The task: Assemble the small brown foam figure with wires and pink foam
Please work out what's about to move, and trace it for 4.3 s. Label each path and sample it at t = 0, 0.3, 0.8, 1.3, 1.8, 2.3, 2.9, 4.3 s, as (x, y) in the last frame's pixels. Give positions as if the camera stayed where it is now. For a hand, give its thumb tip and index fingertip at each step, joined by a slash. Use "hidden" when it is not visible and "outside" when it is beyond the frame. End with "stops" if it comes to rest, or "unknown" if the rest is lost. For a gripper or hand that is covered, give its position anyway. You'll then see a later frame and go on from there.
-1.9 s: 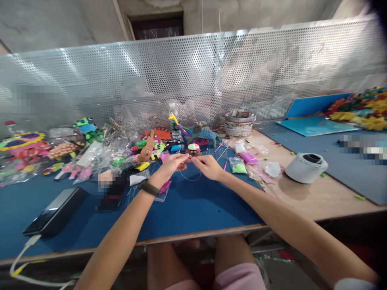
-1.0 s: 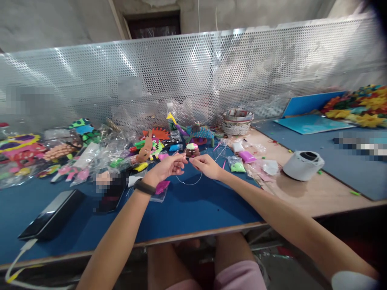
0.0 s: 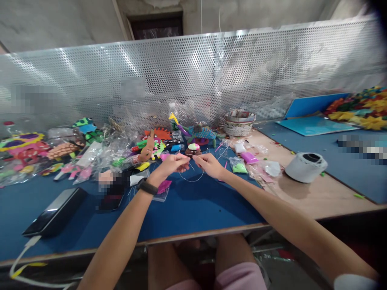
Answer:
left hand: (191, 158)/(190, 165) (188, 154)/(189, 159) (190, 156)/(191, 156) (188, 156)/(187, 159) (189, 160)/(188, 163) (185, 154)/(181, 164) (185, 152)/(187, 154) (187, 157)/(187, 162)

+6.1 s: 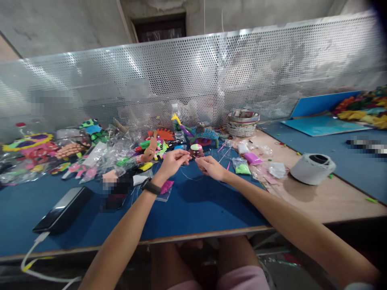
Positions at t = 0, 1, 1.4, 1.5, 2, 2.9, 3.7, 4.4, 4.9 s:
left hand: (189, 156)/(189, 156) (187, 155)/(187, 162) (188, 155)/(190, 161) (191, 157)/(191, 162) (191, 158)/(188, 165) (188, 153)/(191, 155) (189, 158)/(190, 162) (189, 152)/(191, 161) (190, 154)/(189, 157)

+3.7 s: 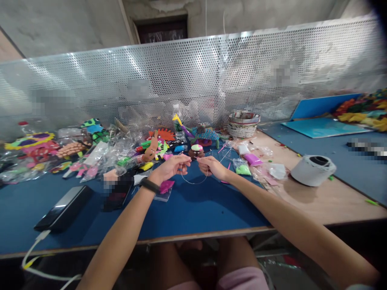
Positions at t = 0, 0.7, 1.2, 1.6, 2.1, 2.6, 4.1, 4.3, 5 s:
thin silver wire loop: (194, 183) (194, 180) (192, 181) (192, 177) (194, 179) (193, 180) (197, 190) (198, 190) (201, 175)
left hand: (189, 159)/(191, 162) (190, 152)/(192, 162) (191, 154)/(190, 158) (189, 152)/(192, 150) (188, 152)/(190, 156) (189, 155)/(188, 156) (194, 164)/(198, 163) (194, 160)/(197, 162) (182, 148)/(179, 155)

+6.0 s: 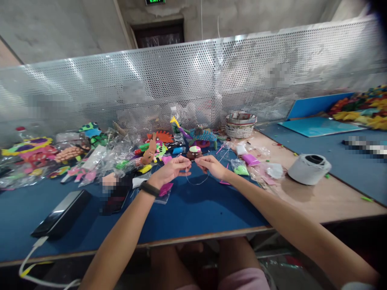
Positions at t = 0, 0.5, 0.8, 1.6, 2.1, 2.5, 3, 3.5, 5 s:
right hand: (196, 160)/(203, 169) (194, 157)/(198, 167) (194, 158)/(196, 169) (193, 159)/(197, 170) (193, 160)/(197, 171) (192, 161)/(196, 172) (191, 164)/(196, 175) (191, 165)/(197, 175) (195, 159)/(197, 170)

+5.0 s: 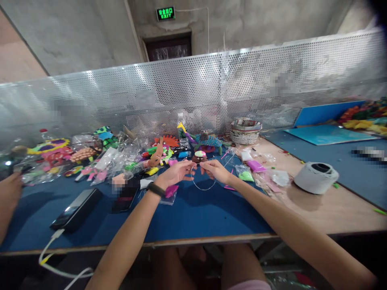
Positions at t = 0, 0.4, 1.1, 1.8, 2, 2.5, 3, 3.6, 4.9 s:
thin silver wire loop: (204, 189) (203, 190) (201, 192) (201, 193) (199, 191) (201, 186) (201, 189) (201, 184) (201, 201)
left hand: (193, 162)/(196, 166) (195, 166)/(196, 169) (197, 169)/(199, 171) (193, 173)/(190, 176) (193, 168)/(189, 173) (195, 164)/(196, 167) (194, 164)/(196, 167) (195, 164)/(194, 168) (189, 182)/(194, 183)
right hand: (201, 163)/(203, 174) (200, 164)/(202, 175) (197, 167)/(202, 177) (196, 170)/(201, 180) (196, 168)/(199, 179) (198, 163)/(199, 173) (200, 163)/(201, 174) (197, 164)/(198, 175) (194, 178)/(199, 188)

